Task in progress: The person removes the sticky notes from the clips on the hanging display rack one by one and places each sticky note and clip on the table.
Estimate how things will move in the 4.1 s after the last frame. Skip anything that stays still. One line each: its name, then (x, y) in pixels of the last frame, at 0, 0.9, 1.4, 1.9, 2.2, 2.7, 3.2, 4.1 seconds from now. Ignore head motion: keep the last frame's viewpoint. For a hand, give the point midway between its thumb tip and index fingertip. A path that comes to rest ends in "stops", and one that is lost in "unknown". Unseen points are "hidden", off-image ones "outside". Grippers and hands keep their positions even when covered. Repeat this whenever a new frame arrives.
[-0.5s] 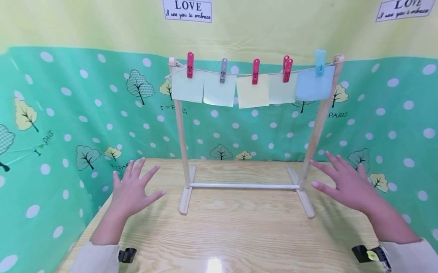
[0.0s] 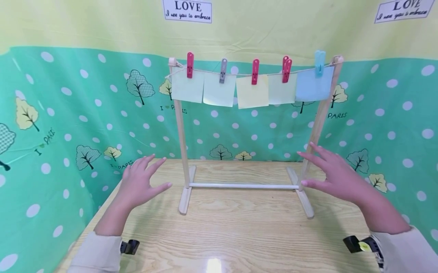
left hand: (163, 173) (185, 159) (202, 159) (218, 156) (228, 153) (249, 148) (273, 143) (308, 128)
right hand: (299, 169) (289, 155) (292, 147) (304, 137) (310, 134) (324, 123) (338, 109) (351, 70)

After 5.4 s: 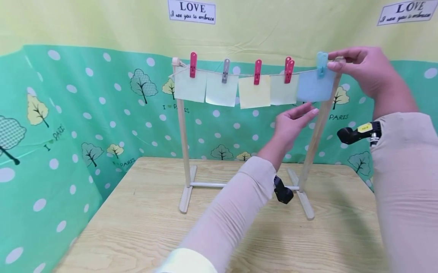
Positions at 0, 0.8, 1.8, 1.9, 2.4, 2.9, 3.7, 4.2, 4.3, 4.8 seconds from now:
blue sticky note: (315, 86) (315, 88) (312, 96) (310, 97) (306, 101) (303, 105) (301, 115) (292, 129) (289, 132) (270, 143)
light blue clothespin: (322, 65) (320, 66) (330, 61) (332, 58) (336, 54) (339, 62) (329, 105) (327, 132) (325, 136) (326, 150)
left hand: (315, 106) (305, 103) (302, 110) (301, 111) (298, 115) (294, 118) (290, 128) (282, 142) (279, 145) (261, 155)
right hand: (330, 58) (323, 54) (334, 49) (336, 47) (343, 40) (348, 51) (338, 102) (334, 129) (333, 134) (333, 148)

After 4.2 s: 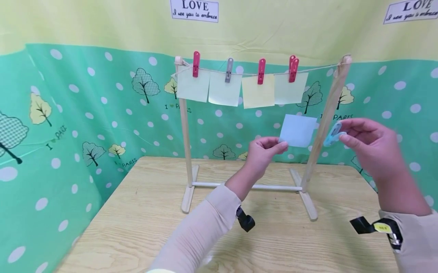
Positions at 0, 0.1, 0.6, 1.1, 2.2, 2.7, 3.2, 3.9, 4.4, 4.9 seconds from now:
blue sticky note: (298, 130) (294, 133) (274, 144) (255, 154) (215, 162) (188, 167) (160, 171) (162, 177) (165, 181) (169, 186)
light blue clothespin: (334, 133) (332, 138) (333, 152) (332, 161) (337, 176) (342, 180) (343, 184) (341, 192) (336, 194) (333, 196)
left hand: (286, 143) (283, 146) (265, 157) (246, 167) (203, 176) (174, 181) (150, 183) (151, 189) (152, 191) (153, 194)
right hand: (341, 130) (339, 135) (339, 150) (337, 159) (341, 173) (344, 177) (344, 180) (342, 189) (339, 192) (338, 198)

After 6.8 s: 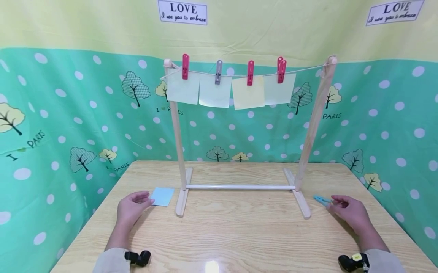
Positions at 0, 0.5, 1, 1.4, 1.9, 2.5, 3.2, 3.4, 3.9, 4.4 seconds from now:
left hand: (146, 197) (161, 188) (178, 181) (192, 178) (212, 170) (238, 155) (259, 132) (265, 126) (274, 112) (276, 106)
right hand: (331, 202) (331, 180) (331, 167) (328, 158) (324, 149) (319, 133) (312, 108) (310, 99) (307, 81) (294, 73)

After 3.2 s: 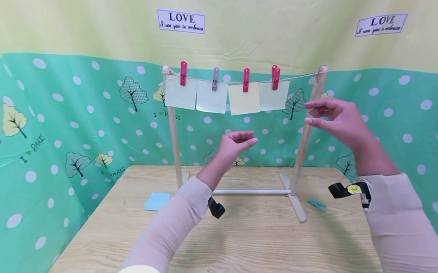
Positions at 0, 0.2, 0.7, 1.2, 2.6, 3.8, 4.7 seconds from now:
pale green sticky note: (274, 96) (274, 96) (274, 96) (274, 96) (272, 99) (273, 110) (271, 123)
red clothespin: (275, 77) (275, 77) (275, 77) (275, 77) (274, 80) (286, 71) (296, 85)
left hand: (255, 137) (260, 131) (269, 117) (271, 111) (269, 109) (270, 120) (265, 133)
right hand: (305, 113) (303, 105) (300, 88) (288, 80) (273, 75) (288, 67) (299, 81)

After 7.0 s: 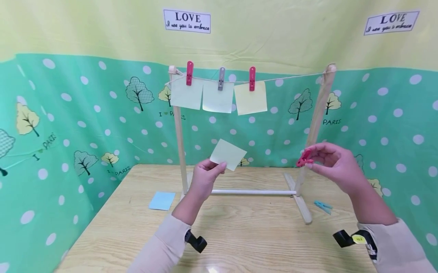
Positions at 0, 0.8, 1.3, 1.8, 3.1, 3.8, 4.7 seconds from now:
pale green sticky note: (228, 155) (194, 166) (166, 174) (148, 180) (135, 190) (140, 193) (143, 195)
red clothespin: (305, 158) (320, 173) (326, 182) (333, 188) (344, 200) (344, 200) (334, 204)
left hand: (222, 164) (189, 174) (162, 182) (143, 190) (126, 200) (126, 202) (128, 203)
right hand: (306, 159) (323, 174) (328, 181) (335, 188) (349, 201) (344, 203) (339, 206)

